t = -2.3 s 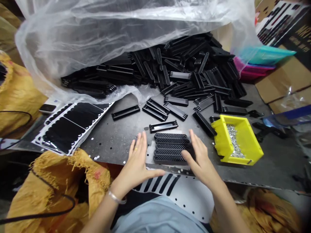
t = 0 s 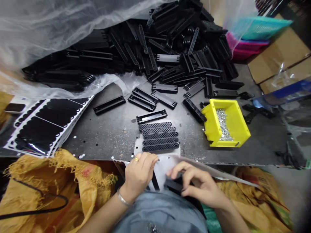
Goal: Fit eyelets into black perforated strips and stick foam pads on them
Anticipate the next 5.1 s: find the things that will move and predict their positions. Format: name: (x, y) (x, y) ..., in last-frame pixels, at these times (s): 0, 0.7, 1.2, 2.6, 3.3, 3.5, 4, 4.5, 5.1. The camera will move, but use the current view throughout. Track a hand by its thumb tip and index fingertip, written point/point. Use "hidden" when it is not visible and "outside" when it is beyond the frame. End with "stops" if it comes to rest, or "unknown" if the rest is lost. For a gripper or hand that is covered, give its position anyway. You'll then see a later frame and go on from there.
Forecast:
white foam pad backing sheet: (171, 170) (169, 169) (169, 169) (169, 169) (169, 169) (169, 169) (169, 169) (177, 168) (175, 173)
black foam pad: (174, 186) (151, 151) (149, 151) (160, 149) stops
black foam pad: hidden hidden hidden (151, 142) (158, 142) (159, 142) (160, 137) (158, 143) (158, 143)
left hand: (156, 160)/(158, 163) (140, 148)/(143, 153) (142, 148)/(142, 151) (140, 145)/(142, 143) (143, 141)/(142, 147) (143, 141)/(141, 148) (164, 150)/(179, 141) (145, 157)/(144, 152) (149, 159)/(149, 159)
right hand: (182, 188)/(185, 187) (150, 154)/(147, 151) (153, 155)/(150, 149) (156, 147)/(148, 140) (175, 140)/(171, 140) (174, 141)/(171, 142) (206, 154)/(202, 148) (187, 158)/(183, 156) (178, 172)/(175, 168)

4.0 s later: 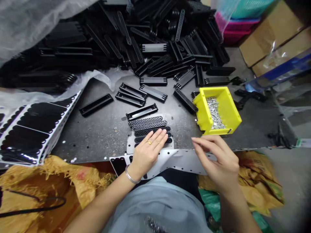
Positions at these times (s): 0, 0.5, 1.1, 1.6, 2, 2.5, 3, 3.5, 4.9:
white foam pad backing sheet: (168, 161) (172, 161) (170, 166) (169, 164) (169, 164) (169, 164) (171, 170) (163, 164) (168, 169)
black foam pad: (152, 133) (150, 139) stops
black foam pad: hidden hidden hidden (144, 136) (145, 134) (151, 132) stops
black foam pad: hidden hidden hidden hidden hidden hidden hidden (138, 129) (148, 127)
left hand: (157, 145)/(170, 135) (137, 154)/(135, 150) (142, 156)/(143, 156) (131, 134)/(135, 136) (135, 133)/(134, 138) (130, 137)/(130, 141) (135, 153)/(135, 156) (130, 130)/(133, 130) (117, 158)/(121, 163)
right hand: (197, 145)/(192, 140) (179, 151)/(175, 150) (168, 167)/(164, 164) (144, 137)/(140, 136) (150, 136)/(146, 132) (168, 139)/(161, 135) (161, 178)/(159, 178) (138, 132)/(136, 132) (139, 218)/(141, 199)

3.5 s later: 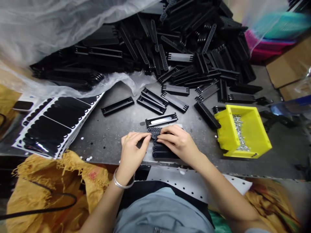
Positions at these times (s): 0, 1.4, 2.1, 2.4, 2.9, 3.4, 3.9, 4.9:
bunch of black perforated strips: (164, 142) (164, 142) (164, 142) (164, 142) (164, 142) (170, 142) (173, 142) (148, 151)
white foam pad backing sheet: (185, 180) (184, 184) (172, 179) stops
black foam pad: (167, 155) (167, 155) (167, 155) (167, 155) (167, 155) (167, 155) (175, 153) hidden
black foam pad: (165, 150) (165, 150) (165, 150) (165, 150) (165, 150) (165, 150) (175, 147) hidden
black foam pad: (164, 144) (164, 144) (164, 144) (164, 144) (164, 144) (164, 144) (174, 141) hidden
black foam pad: (158, 137) (168, 136) (168, 136) (168, 136) (168, 136) (168, 136) (174, 136) hidden
black foam pad: hidden (150, 210) (152, 130) (164, 130) (165, 129) (169, 130) (172, 130) hidden
left hand: (149, 136)/(152, 137) (134, 164)/(136, 169) (146, 128)/(149, 131) (149, 128)/(149, 134) (149, 128)/(148, 134) (158, 132)/(158, 124) (173, 157)/(170, 125) (150, 170)/(129, 141)
right hand: (159, 140)/(156, 139) outside/(162, 217) (152, 133)/(149, 133) (169, 131)/(165, 128) (176, 128)/(173, 129) (193, 124)/(187, 123) (181, 129)/(179, 131) (201, 146)/(195, 129)

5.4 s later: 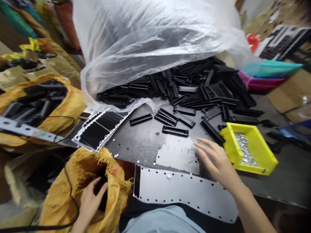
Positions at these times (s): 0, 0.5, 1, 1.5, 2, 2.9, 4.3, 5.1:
black perforated strip: (175, 131) (178, 137) (176, 154) (180, 156) (180, 156) (182, 159) (188, 153) (181, 153)
black perforated strip: (141, 120) (144, 119) (176, 148) (175, 141) (180, 149) (182, 153) (187, 148) (179, 150)
black perforated strip: (165, 120) (165, 120) (165, 120) (165, 120) (171, 133) (181, 148) stops
black perforated strip: (168, 115) (168, 115) (168, 115) (168, 115) (168, 115) (181, 118) (179, 137) (179, 137)
black perforated strip: (184, 119) (184, 119) (184, 119) (184, 119) (184, 119) (181, 145) (179, 143) (179, 143)
handful of silver eyelets: hidden hidden hidden hidden hidden hidden (243, 146) (180, 144)
right hand: (198, 152)/(193, 145) (183, 142)/(181, 137) (189, 157)/(187, 157) (187, 130)/(188, 135) (179, 134)/(176, 135) (182, 127)/(180, 129) (241, 147)/(236, 148) (183, 150)/(182, 150)

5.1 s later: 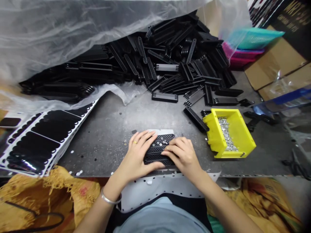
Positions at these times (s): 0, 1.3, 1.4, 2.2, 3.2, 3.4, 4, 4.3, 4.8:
left hand: (162, 163)/(158, 137) (140, 147)/(145, 144) (141, 147)/(146, 144) (142, 149)/(146, 148) (145, 154)/(147, 155) (146, 151)/(147, 153) (158, 154)/(164, 151) (155, 156)/(157, 156) (148, 167)/(150, 161)
right hand: (165, 153)/(164, 152) (181, 148)/(174, 144) (180, 148)/(174, 144) (174, 147)/(172, 136) (180, 150)/(174, 148) (179, 148)/(176, 147) (181, 155)/(178, 150) (178, 151)/(176, 149) (184, 158)/(181, 156)

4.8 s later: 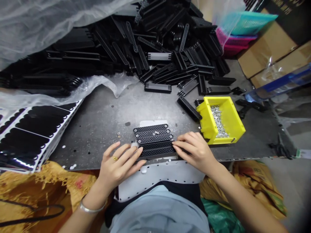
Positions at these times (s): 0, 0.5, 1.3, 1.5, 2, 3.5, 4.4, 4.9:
white foam pad backing sheet: (161, 175) (161, 175) (161, 175) (161, 175) (161, 175) (168, 201) (167, 188) (159, 180)
black foam pad: (115, 188) (115, 188) (115, 188) (115, 188) (115, 188) (127, 203) (129, 181) (141, 161)
left hand: (141, 157)/(143, 151) (143, 156)/(143, 150) (142, 157)/(143, 150) (140, 157)/(142, 151) (153, 136)/(156, 136) (119, 189)/(126, 199) (130, 167)/(130, 165) (134, 157)/(137, 156)
right hand: (177, 146)/(174, 145) (169, 146)/(169, 146) (182, 157)/(176, 152) (180, 155)/(177, 154) (168, 145)/(167, 142) outside/(149, 212) (172, 187)/(171, 181) (149, 161)/(142, 159)

